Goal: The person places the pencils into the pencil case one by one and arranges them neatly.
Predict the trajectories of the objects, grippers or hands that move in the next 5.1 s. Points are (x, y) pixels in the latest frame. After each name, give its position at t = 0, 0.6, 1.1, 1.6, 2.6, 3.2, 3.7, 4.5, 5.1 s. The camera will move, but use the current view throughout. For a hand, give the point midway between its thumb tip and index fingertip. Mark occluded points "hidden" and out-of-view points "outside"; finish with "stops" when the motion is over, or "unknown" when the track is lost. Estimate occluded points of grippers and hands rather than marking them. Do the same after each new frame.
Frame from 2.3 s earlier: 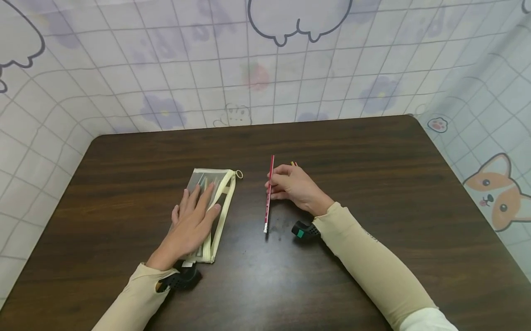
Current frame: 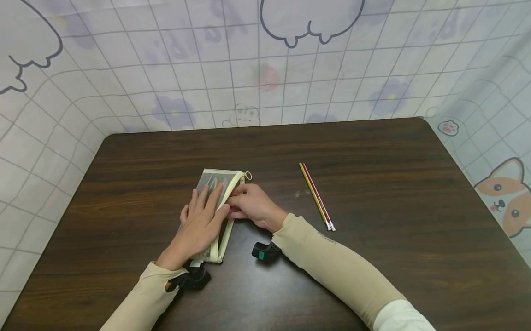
right hand: (227, 197) (228, 201) (240, 196) (258, 185) (282, 173) (305, 173) (312, 179) (311, 192) (312, 186)

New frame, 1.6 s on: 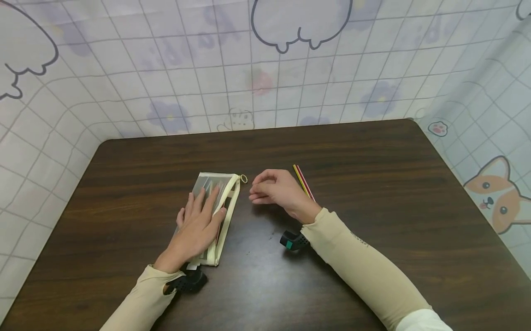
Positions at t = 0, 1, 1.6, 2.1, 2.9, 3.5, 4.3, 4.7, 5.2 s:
red striped pencil: (312, 196) (312, 196) (312, 196) (312, 196) (312, 197) (313, 192) (277, 198) (253, 202) (231, 209)
right hand: (252, 186) (276, 175) (298, 174) (305, 180) (305, 192) (306, 187) (277, 190) (255, 194) (234, 202)

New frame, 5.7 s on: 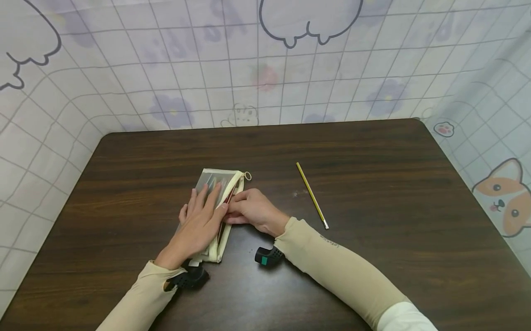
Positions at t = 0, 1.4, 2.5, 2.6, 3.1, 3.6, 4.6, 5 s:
yellow pencil: (313, 196) (313, 196) (313, 196) (313, 196) (313, 196) (313, 196) (306, 195) (300, 192)
right hand: (225, 206) (226, 201) (276, 173) (283, 170) (301, 171) (304, 179) (301, 186) (296, 181)

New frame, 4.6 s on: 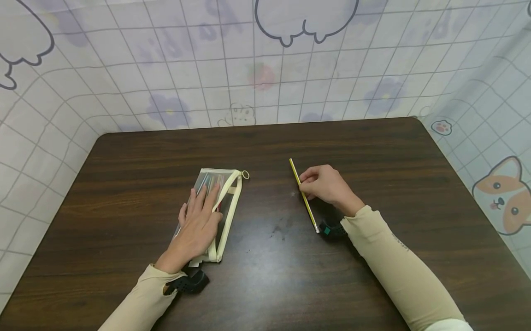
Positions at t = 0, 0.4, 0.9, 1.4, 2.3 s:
yellow pencil: (304, 195) (298, 192) (277, 194) (248, 203) (228, 209)
right hand: (298, 186) (293, 180) (277, 182) (251, 190) (229, 202)

